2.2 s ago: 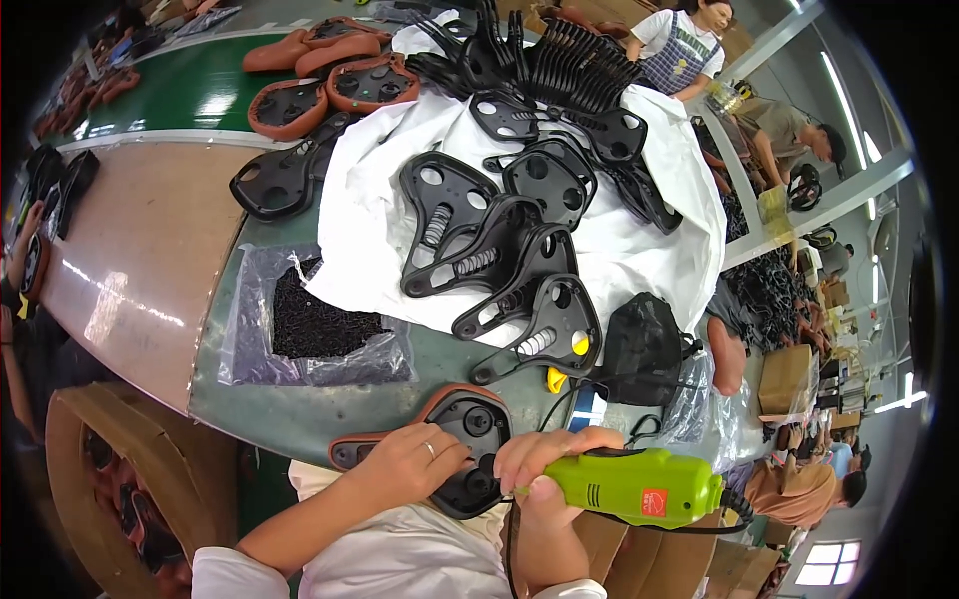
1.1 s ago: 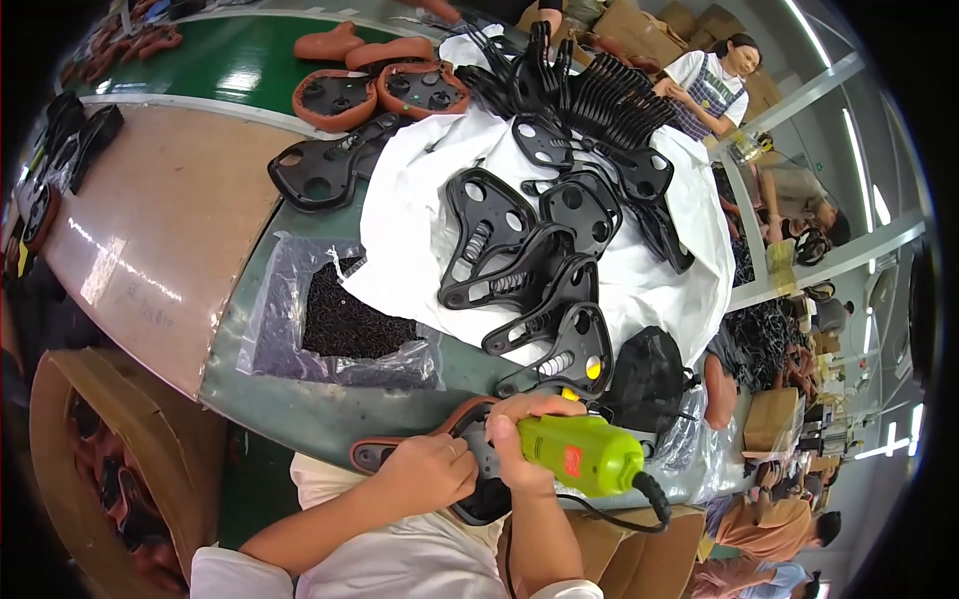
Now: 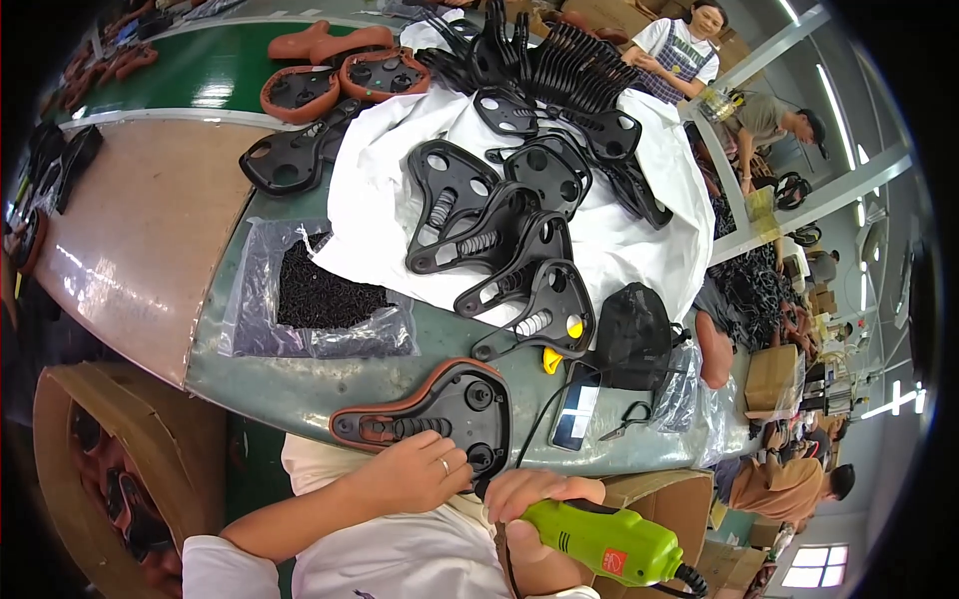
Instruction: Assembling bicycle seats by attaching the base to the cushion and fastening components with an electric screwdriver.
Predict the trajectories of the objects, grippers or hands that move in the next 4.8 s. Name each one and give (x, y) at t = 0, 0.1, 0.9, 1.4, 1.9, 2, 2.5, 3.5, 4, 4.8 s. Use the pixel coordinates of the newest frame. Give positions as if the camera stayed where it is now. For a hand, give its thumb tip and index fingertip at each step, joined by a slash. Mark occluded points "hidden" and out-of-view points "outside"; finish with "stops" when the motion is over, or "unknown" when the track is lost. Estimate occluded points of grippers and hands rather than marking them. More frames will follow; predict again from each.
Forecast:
green electric screwdriver: (596, 541) (601, 534) (554, 545) (541, 547) (487, 501) (515, 526) hidden hidden (544, 469) hidden
brown bicycle seat with black base: (447, 418) (446, 417) (446, 418) (446, 421) (441, 406) (459, 412) (658, 524) (663, 585) hidden hidden
left hand: (457, 488)/(453, 473) (459, 502)/(461, 470) (451, 492)/(466, 441) (453, 492)/(466, 441) (434, 476)/(459, 437) (438, 478)/(455, 439) (491, 520)/(517, 489) (375, 347)/(370, 333) (440, 483)/(440, 461) (393, 109)/(387, 108)
right hand: (509, 528)/(562, 490) (515, 530)/(559, 491) (466, 528)/(507, 497) (458, 525)/(501, 502) (440, 531)/(429, 478) (437, 543)/(426, 497) outside/(473, 593) (495, 500)/(508, 471) (449, 472)/(461, 461) (550, 454)/(589, 427)

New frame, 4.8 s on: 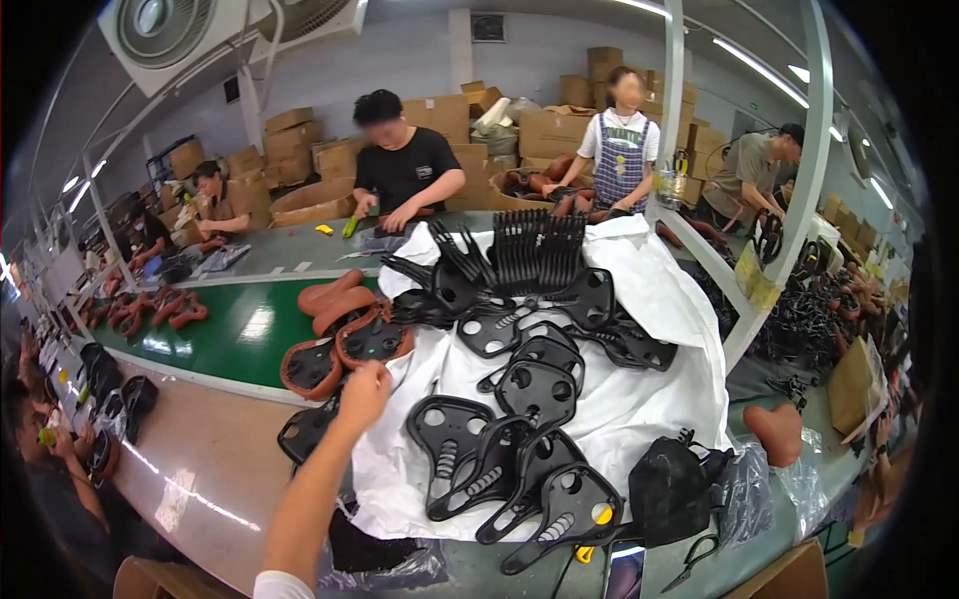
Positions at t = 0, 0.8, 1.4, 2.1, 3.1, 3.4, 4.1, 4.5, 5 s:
brown bicycle seat cushion: (373, 338) (353, 345) outside (496, 588) (489, 587) (506, 592) (503, 593) (493, 593) (480, 592)
black plastic seat base: (571, 511) (571, 511) (571, 511) (589, 496) (491, 590) (504, 595) (498, 596) (489, 594) (479, 592)
left hand: (386, 375)/(381, 374) (337, 321)/(341, 340) outside (532, 530)/(534, 517) outside/(418, 580) outside stops

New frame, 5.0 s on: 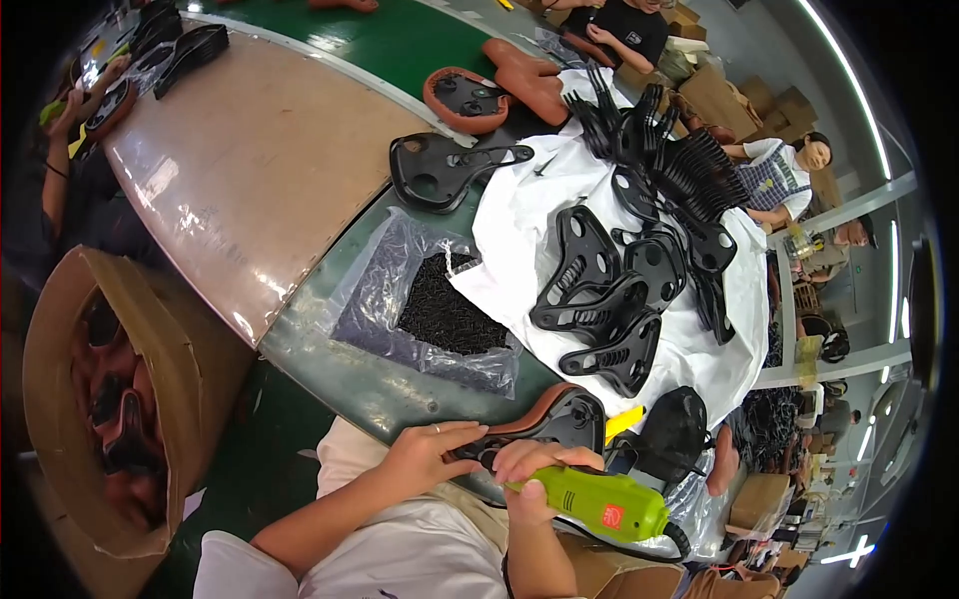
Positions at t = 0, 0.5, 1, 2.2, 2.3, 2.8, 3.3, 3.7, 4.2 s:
green electric screwdriver: (590, 500) (565, 516) (561, 496) (639, 517) (648, 536) (661, 551) (649, 576) (630, 549) (629, 522)
brown bicycle seat cushion: (545, 428) (552, 432) (557, 434) (548, 456) (548, 456) (547, 452) (529, 447) (524, 447) (520, 445)
black plastic seat base: (554, 428) (561, 432) (568, 434) (546, 457) (546, 457) (546, 453) (532, 449) stops
left hand: (477, 470)/(483, 430) (467, 465)/(480, 430) (474, 468)/(477, 417) (478, 340)/(468, 342) (494, 432)/(485, 427) (516, 502)/(517, 492) (483, 511)/(529, 466) stops
right hand: (517, 484)/(570, 453) (485, 485)/(533, 463) (481, 462)/(523, 450) (583, 480)/(625, 470) (596, 506)/(634, 494) (594, 537)/(648, 513) (598, 540)/(646, 532) (578, 509)/(627, 503) (568, 493)/(609, 481)

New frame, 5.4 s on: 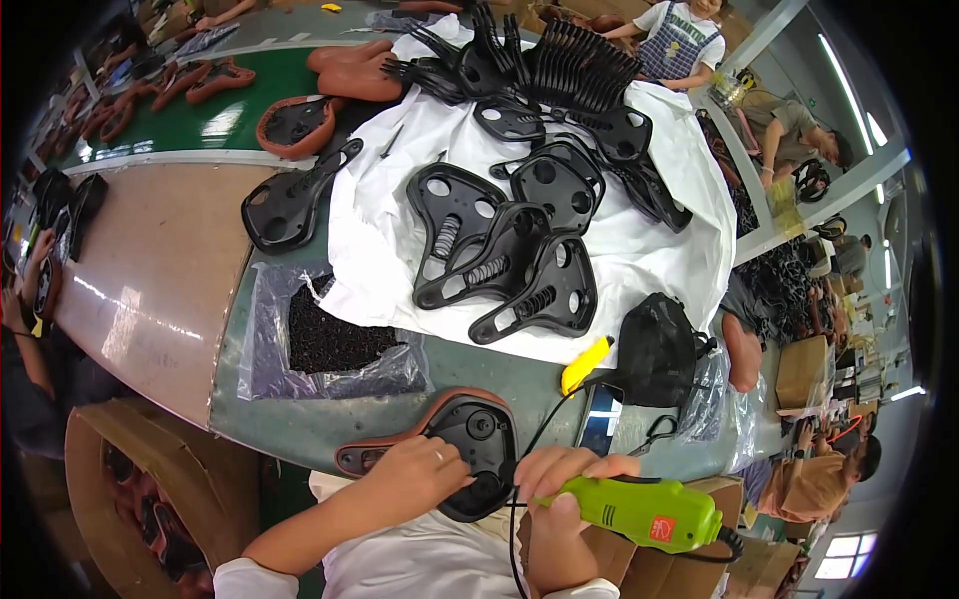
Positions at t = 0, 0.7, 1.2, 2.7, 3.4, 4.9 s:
green electric screwdriver: (637, 511) (628, 486) (596, 453) (596, 462) (545, 433) (587, 572)
brown bicycle seat cushion: (453, 448) (447, 452) (447, 452) (438, 451) (431, 451) (447, 453)
black plastic seat base: (460, 448) (451, 454) (451, 454) (448, 453) (441, 451) (454, 455)
left hand: (467, 487)/(455, 478) (346, 350)/(339, 345) (410, 392)/(397, 391) (472, 479)/(449, 473) (474, 484)/(442, 478) (456, 523)/(473, 468)
right hand: (547, 502)/(599, 468) (544, 459)/(599, 438) (517, 426)/(559, 409) (500, 432)/(558, 398) (454, 412)/(493, 392) (491, 556)/(546, 527)

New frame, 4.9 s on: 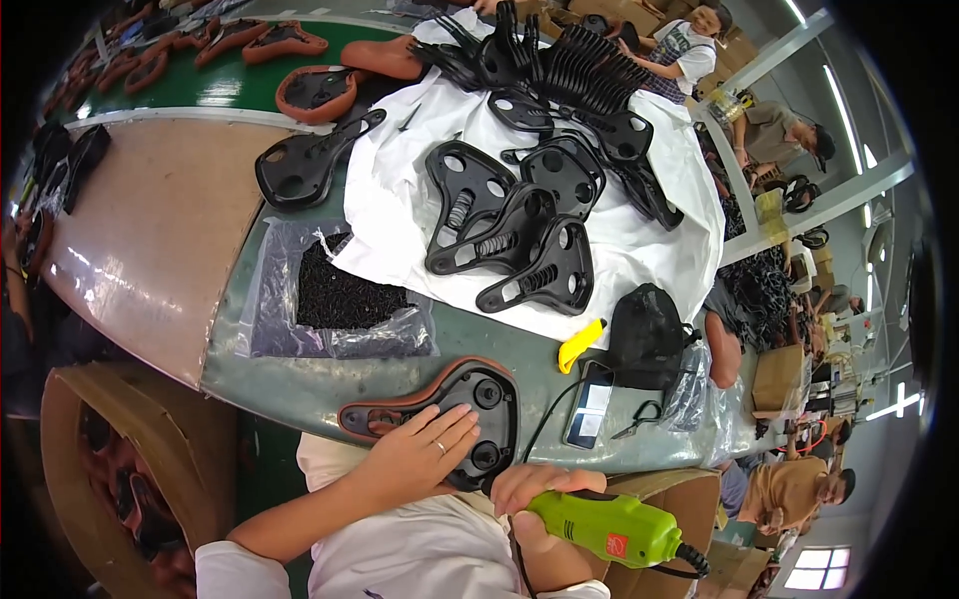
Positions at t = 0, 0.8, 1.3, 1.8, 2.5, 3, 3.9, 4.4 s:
green electric screwdriver: (602, 527) (544, 544) (606, 592) (616, 575) (604, 494) (550, 458) (680, 447) (671, 475)
brown bicycle seat cushion: (453, 416) (453, 415) (472, 423) hidden hidden hidden hidden hidden
brown bicycle seat cushion: (318, 93) (318, 93) (318, 93) (318, 93) (318, 93) (318, 93) (304, 91) (225, 121)
left hand: (455, 493)/(475, 434) (457, 475)/(476, 438) (428, 459)/(421, 401) (378, 322)/(368, 319) (441, 447)/(431, 432) (465, 462)/(463, 443) (292, 96)/(292, 104) (179, 110)/(189, 100)
right hand: (504, 517)/(562, 481) (461, 524)/(491, 493) outside/(585, 587) outside/(588, 586) (529, 489)/(573, 470) (460, 454)/(480, 421) (616, 450)/(640, 422) (624, 481)/(649, 446)

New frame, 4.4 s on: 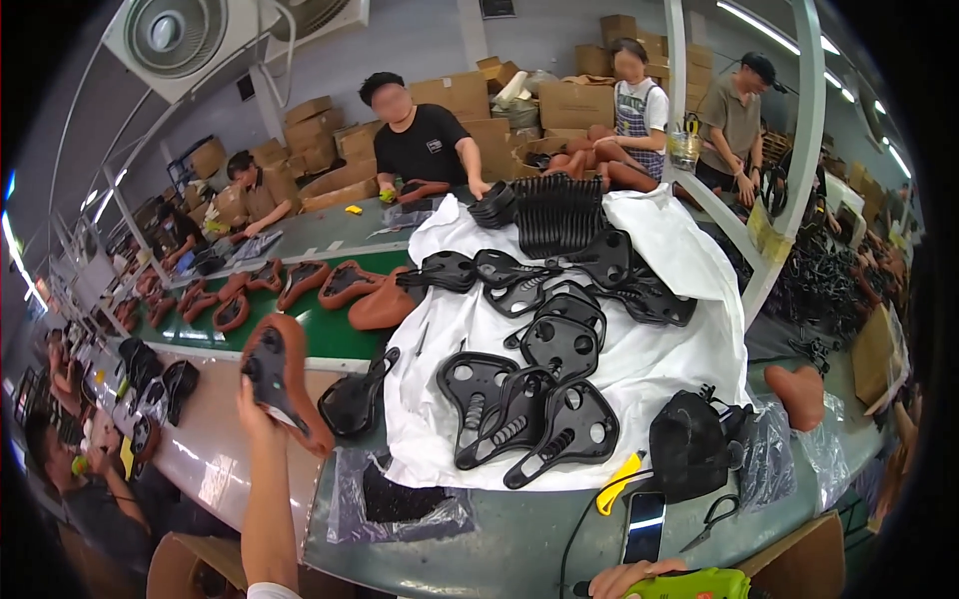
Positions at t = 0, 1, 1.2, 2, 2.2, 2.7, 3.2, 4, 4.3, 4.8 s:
green electric screwdriver: (682, 587) outside outside outside outside outside outside outside outside outside
brown bicycle seat cushion: (282, 380) (519, 561) stops
black plastic seat base: (571, 427) (571, 427) (571, 427) (571, 427) (571, 427) (571, 427) (571, 427) (571, 427) (569, 425) (565, 445)
left hand: (246, 376)/(251, 364) (457, 532)/(460, 525) (478, 547)/(479, 545) (489, 575)/(479, 552) (482, 597)/(480, 580) (491, 598)/(493, 589) outside/(495, 590) (503, 518)/(498, 503) (531, 473)/(523, 452) (512, 495)/(499, 465)

